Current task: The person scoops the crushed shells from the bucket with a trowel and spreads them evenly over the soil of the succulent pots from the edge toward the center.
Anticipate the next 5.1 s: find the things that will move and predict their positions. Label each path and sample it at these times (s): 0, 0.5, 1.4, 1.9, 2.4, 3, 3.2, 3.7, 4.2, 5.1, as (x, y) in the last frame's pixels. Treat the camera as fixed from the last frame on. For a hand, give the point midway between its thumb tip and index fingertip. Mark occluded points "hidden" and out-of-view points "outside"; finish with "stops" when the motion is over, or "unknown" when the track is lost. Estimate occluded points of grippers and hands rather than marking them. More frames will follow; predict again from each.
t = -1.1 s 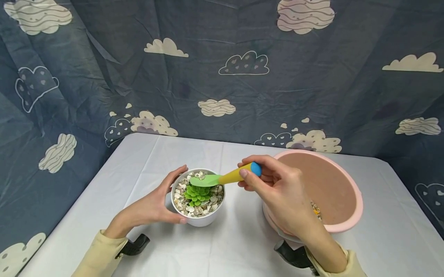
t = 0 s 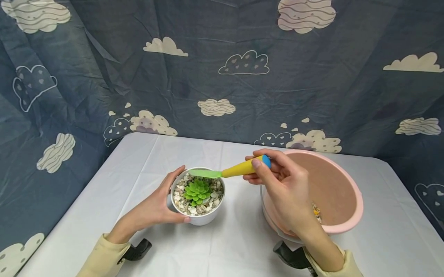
toy trowel with green blade and yellow handle: (227, 172) (230, 174) (294, 167) (329, 167) (342, 172) (340, 182) (336, 185) (325, 188) (317, 186) (320, 190)
left hand: (194, 191) (194, 191) (199, 176) (227, 179) (258, 183) (279, 184) stops
right hand: (259, 160) (266, 163) (349, 169) (389, 168) (395, 168) (380, 174) (372, 175) (350, 175) (339, 173) (352, 175)

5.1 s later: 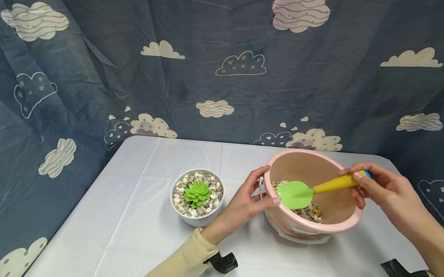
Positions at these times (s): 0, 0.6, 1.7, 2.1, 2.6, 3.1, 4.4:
toy trowel with green blade and yellow handle: (319, 189) (329, 186) (337, 184) (339, 182) (336, 180) (334, 178) (308, 181)
left hand: (279, 182) (279, 182) (278, 180) (274, 176) (262, 173) (226, 168) (193, 194)
right hand: (351, 173) (370, 177) (388, 179) (391, 178) (387, 176) (388, 174) (361, 177)

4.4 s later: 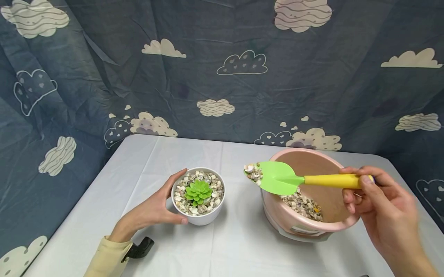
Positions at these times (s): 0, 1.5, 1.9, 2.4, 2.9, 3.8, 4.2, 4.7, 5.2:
toy trowel with green blade and yellow handle: (309, 180) (251, 178) (239, 179) (234, 181) (232, 180) stops
right hand: (362, 176) (296, 173) (279, 172) (270, 173) (265, 171) (256, 170) stops

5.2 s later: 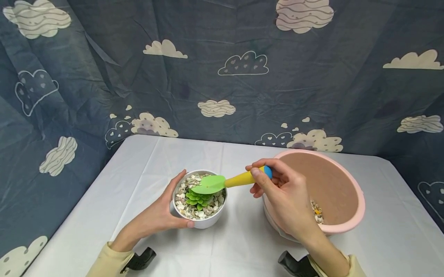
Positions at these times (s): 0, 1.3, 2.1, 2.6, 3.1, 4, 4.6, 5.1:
toy trowel with green blade and yellow handle: (230, 182) (230, 185) (235, 184) (237, 182) (242, 183) (301, 178) (352, 169) (325, 179)
right hand: (258, 169) (259, 171) (267, 168) (270, 169) (282, 176) (355, 179) (408, 166) (353, 153)

